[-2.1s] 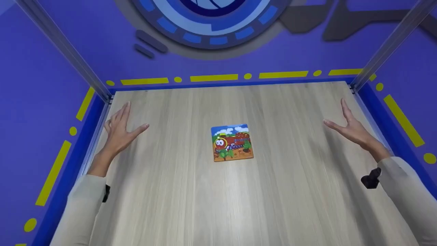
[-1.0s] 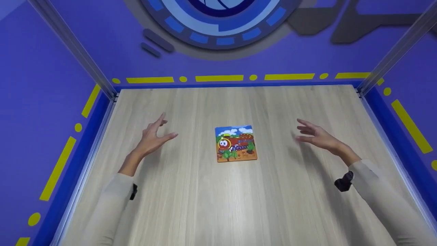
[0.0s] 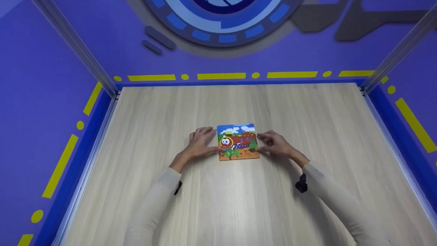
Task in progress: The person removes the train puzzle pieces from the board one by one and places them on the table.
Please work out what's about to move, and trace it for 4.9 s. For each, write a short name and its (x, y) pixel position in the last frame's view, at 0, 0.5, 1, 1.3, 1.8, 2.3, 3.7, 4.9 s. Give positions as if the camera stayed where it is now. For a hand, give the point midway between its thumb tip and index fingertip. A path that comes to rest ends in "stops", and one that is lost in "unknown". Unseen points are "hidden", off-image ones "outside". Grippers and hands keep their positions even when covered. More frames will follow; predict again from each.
left hand: (221, 142) (224, 146) (225, 148) (233, 147) (241, 141) stops
right hand: (261, 144) (255, 149) (254, 150) (253, 150) (254, 151) (250, 137) (249, 135) (259, 134)

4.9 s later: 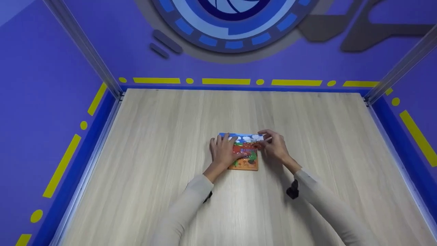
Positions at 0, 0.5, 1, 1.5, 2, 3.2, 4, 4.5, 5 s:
cloud and red wagon corner piece: (257, 139) (277, 140) (302, 145) (318, 148) stops
left hand: (244, 147) (244, 148) (244, 147) (245, 148) (244, 147) (234, 145) stops
right hand: (262, 141) (281, 142) (307, 146) (324, 150) (320, 148) (290, 145) (246, 143) (244, 141) (243, 141)

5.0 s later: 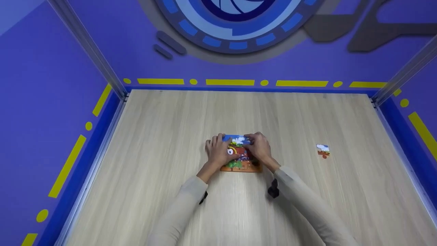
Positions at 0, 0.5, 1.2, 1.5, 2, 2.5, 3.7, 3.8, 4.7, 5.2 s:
sky and cloud edge piece: (241, 141) (241, 141) (243, 140) (253, 139) (272, 139) (290, 143) (297, 145) stops
left hand: (239, 149) (239, 149) (239, 148) (239, 149) (239, 149) (239, 149) (239, 149) (239, 149) (231, 146) (229, 147)
right hand: (247, 142) (248, 142) (251, 139) (261, 138) (280, 139) (298, 142) (302, 148) (302, 147) (289, 146) (253, 145)

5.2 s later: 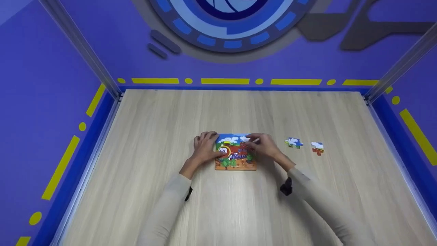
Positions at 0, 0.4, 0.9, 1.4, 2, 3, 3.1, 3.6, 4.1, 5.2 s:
sky and chimney corner piece: (225, 140) (225, 140) (224, 140) (224, 140) (224, 139) (228, 140) (230, 139) (246, 139) (258, 140) (272, 141)
right hand: (249, 143) (231, 142) (229, 142) (229, 142) (228, 142) (231, 140) (232, 140) (244, 139) (261, 140) (277, 141)

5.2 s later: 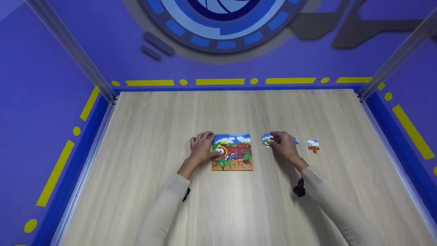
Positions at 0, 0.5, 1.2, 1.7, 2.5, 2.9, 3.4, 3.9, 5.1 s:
red carriage and cactus edge piece: (243, 152) (243, 152) (243, 152) (243, 152) (239, 151) (239, 150) (238, 150) (242, 149) (288, 147)
left hand: (221, 146) (221, 147) (236, 153) (236, 155) stops
right hand: (272, 140) (271, 140) (255, 148) (246, 153) (244, 154) (245, 154) (244, 154) (248, 149) (295, 146)

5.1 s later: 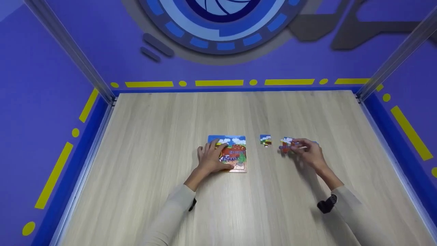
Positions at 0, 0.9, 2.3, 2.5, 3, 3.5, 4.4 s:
red carriage and cactus edge piece: (287, 148) (309, 161) (314, 163) stops
left hand: (232, 157) (233, 158) (233, 157) (230, 156) (223, 156) stops
right hand: (294, 147) (315, 159) (315, 159) (308, 159) (280, 158) (243, 155) (233, 153)

